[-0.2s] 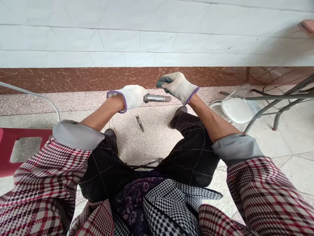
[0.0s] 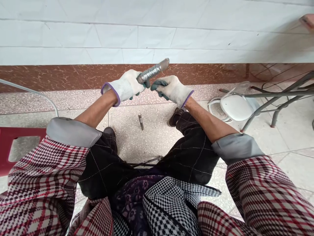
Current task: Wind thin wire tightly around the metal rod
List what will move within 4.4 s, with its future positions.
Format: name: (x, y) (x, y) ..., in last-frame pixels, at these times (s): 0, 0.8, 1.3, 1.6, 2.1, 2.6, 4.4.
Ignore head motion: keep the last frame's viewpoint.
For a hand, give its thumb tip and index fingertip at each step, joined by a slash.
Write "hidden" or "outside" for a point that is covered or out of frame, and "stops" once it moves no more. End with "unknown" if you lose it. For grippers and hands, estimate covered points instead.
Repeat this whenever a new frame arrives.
wire-wrapped metal rod: (150, 73) (153, 78) (147, 68) (152, 92) (155, 96) (152, 80) (155, 95)
flat metal strip wire spool: (141, 122) (147, 121) (149, 120) (148, 124) (150, 116) (147, 124) (139, 127)
left hand: (143, 90)/(148, 88) (147, 94)/(152, 91) (145, 74)/(147, 76) (151, 97)/(151, 88) (152, 102)/(152, 99) (139, 88)/(140, 80) (145, 97)/(149, 96)
right hand: (153, 89)/(154, 92) (159, 88)/(156, 90) (155, 91)/(152, 93) (160, 85)/(158, 89) (160, 87)/(158, 89) (150, 84)/(157, 88) (162, 86)/(158, 89)

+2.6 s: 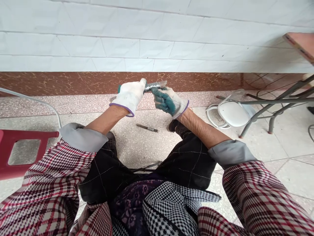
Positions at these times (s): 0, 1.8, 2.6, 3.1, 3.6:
wire-wrapped metal rod: (152, 87) (155, 100) (147, 98) (149, 75) (101, 64)
flat metal strip wire spool: (147, 128) (140, 131) (150, 129) (151, 129) (166, 129)
left hand: (140, 93)/(142, 86) (146, 102)/(150, 101) (137, 103)/(140, 103) (150, 91)/(154, 87) (117, 66)/(122, 62)
right hand: (151, 90)/(157, 93) (162, 92)/(158, 95) (158, 92)/(154, 94) (161, 92)/(157, 91) (170, 98)/(168, 98)

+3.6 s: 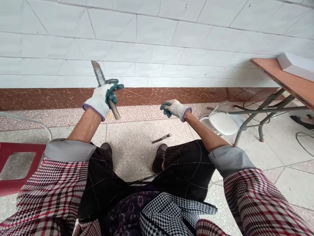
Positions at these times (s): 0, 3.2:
wire-wrapped metal rod: (103, 83) (147, 106)
flat metal strip wire spool: (161, 138) (142, 138)
left hand: (116, 84)/(120, 81) (146, 118)/(147, 114)
right hand: (163, 110)/(161, 110) (151, 108)/(154, 111)

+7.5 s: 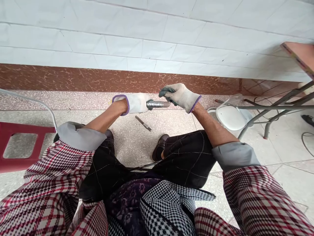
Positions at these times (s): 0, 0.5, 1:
flat metal strip wire spool: (143, 123) (142, 115) (147, 120)
right hand: (163, 95)/(159, 97) (157, 101)/(156, 103) (160, 96)/(157, 99)

